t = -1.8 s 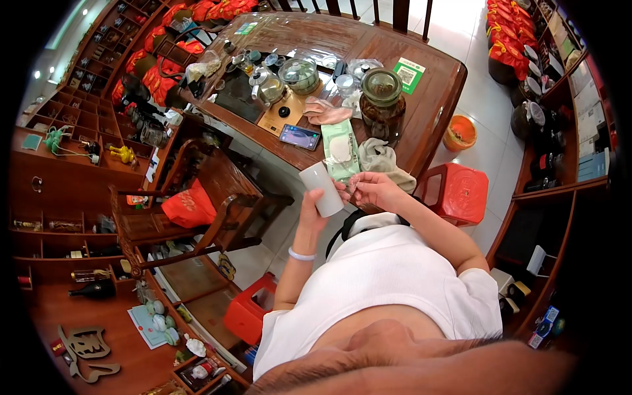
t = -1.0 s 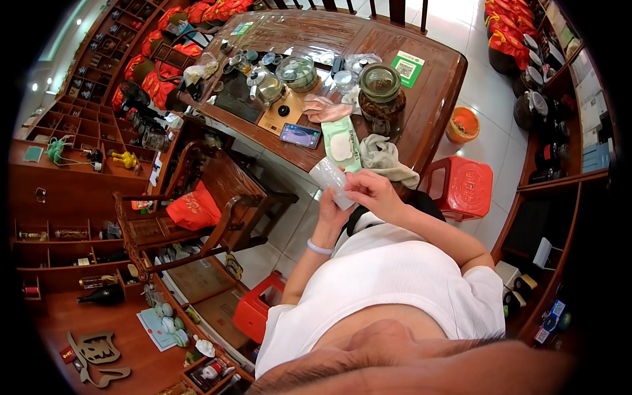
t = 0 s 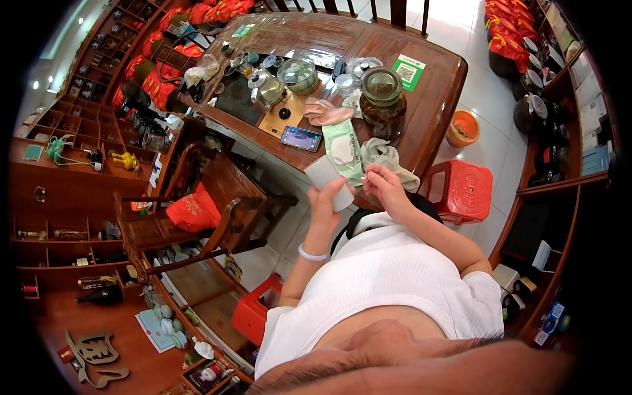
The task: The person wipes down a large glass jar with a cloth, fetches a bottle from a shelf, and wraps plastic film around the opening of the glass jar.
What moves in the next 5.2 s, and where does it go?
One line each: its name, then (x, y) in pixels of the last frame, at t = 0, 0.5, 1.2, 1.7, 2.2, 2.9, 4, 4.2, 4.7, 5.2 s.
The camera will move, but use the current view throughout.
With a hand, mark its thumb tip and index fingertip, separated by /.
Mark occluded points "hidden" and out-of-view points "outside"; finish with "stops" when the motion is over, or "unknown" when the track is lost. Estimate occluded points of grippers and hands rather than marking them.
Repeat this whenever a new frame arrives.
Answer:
roll of clear plastic film: (329, 184) (333, 187) (332, 189) (337, 122) (329, 87) (344, 96) (329, 87) (327, 87) (333, 86) (337, 89)
left hand: (339, 181)/(339, 175) (346, 188)/(345, 181) (342, 187)/(342, 181) (344, 118)/(340, 114) (342, 82)/(331, 81) (358, 94)/(348, 89) (330, 85)/(330, 80) (326, 86)/(327, 80) (335, 82)/(333, 78) (346, 85)/(339, 82)
right hand: (372, 171)/(366, 172) (361, 160)/(351, 168) (351, 163)/(351, 172) (349, 96)/(349, 99) (338, 66)/(336, 71) (358, 72)/(361, 77) (347, 75)/(343, 73) (348, 71)/(348, 69) (348, 65)/(345, 71) (347, 74)/(348, 80)

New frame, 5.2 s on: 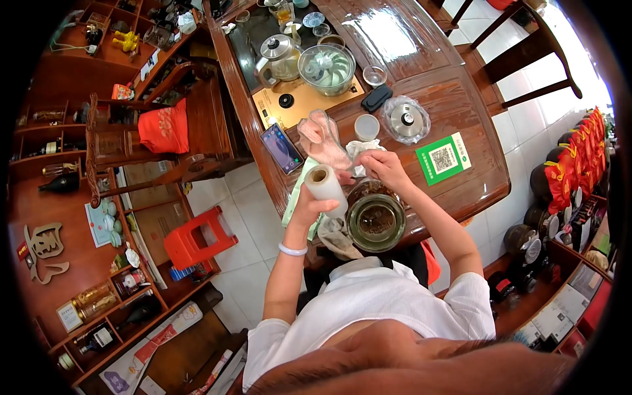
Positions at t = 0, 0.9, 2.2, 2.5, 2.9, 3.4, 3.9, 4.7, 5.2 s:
roll of clear plastic film: (326, 190) (329, 225) (331, 236) (332, 235) (332, 239) (337, 250) (350, 285) (364, 285) (307, 260)
left hand: (336, 203)/(340, 172) (345, 239)/(341, 211) (350, 246)/(340, 213) (354, 246)/(339, 214) (351, 244)/(339, 215) (348, 250)/(330, 235) (361, 284)/(343, 266) (381, 288)/(361, 268) (320, 268)/(311, 248)
right hand: (362, 161)/(358, 167) (375, 188)/(367, 194) (381, 188)/(369, 196) (386, 204)/(374, 208) (368, 236)/(359, 193) (365, 251)/(348, 208) (364, 249)/(348, 206) (365, 242)/(354, 210) (361, 252)/(353, 210)

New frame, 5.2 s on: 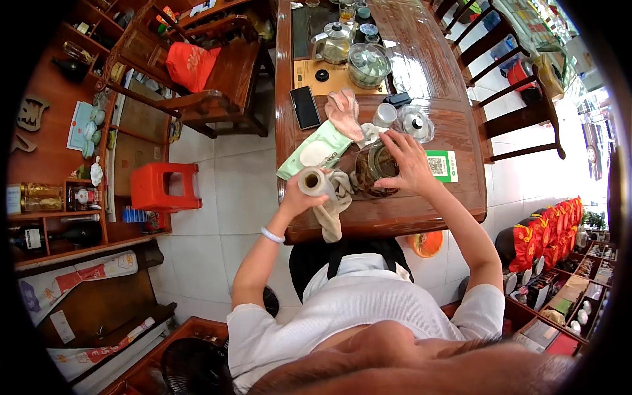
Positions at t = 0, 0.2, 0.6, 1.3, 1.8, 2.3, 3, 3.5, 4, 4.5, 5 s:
roll of clear plastic film: (315, 184) (314, 185) (368, 228) (415, 216) (407, 213) (429, 195) (437, 157) (421, 140) (420, 138) (423, 138) (416, 127)
left hand: (326, 196)/(324, 172) (324, 196)/(325, 171) (377, 235)/(365, 202) (420, 217)/(402, 191) (412, 215)/(398, 191) (394, 206)/(391, 167) (393, 191)/(409, 142) (393, 197)/(406, 148) (414, 144)/(411, 111) (417, 149)/(425, 115) (412, 139)/(428, 124)
right hand: (377, 179)/(385, 135) (377, 181)/(385, 134) (377, 176)/(384, 134) (395, 156)/(387, 136) (416, 228)/(420, 185) (417, 203)/(429, 184) (429, 171)/(435, 145) (422, 161)/(416, 129) (421, 160)/(415, 127) (422, 158)/(421, 125) (421, 170)/(436, 138)

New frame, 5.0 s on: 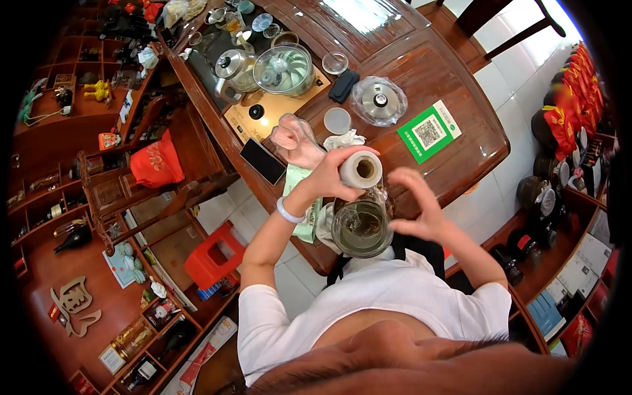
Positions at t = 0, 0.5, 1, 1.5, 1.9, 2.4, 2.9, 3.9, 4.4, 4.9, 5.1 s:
roll of clear plastic film: (361, 170) (338, 179) (310, 218) (318, 227) (318, 226) (328, 241) (341, 261) (338, 272) (361, 286) (340, 289) (279, 247)
left hand: (363, 192)/(375, 153) (341, 200)/(349, 173) (320, 230)/(324, 204) (336, 234)/(325, 214) (333, 231)/(323, 216) (342, 248)/(330, 233) (341, 269)/(339, 257) (344, 280)/(336, 265) (364, 293)/(358, 279) (346, 296)/(336, 278) (300, 258)/(290, 242)
right hand: (387, 232)/(391, 176) (354, 261)/(375, 197) (355, 256)/(371, 202) (371, 254)/(372, 197) (352, 268)/(340, 223) (352, 254)/(328, 229) (348, 259)/(325, 241) (346, 253)/(326, 241) (326, 255)/(319, 244) (315, 239)/(311, 228) (338, 246)/(340, 234)

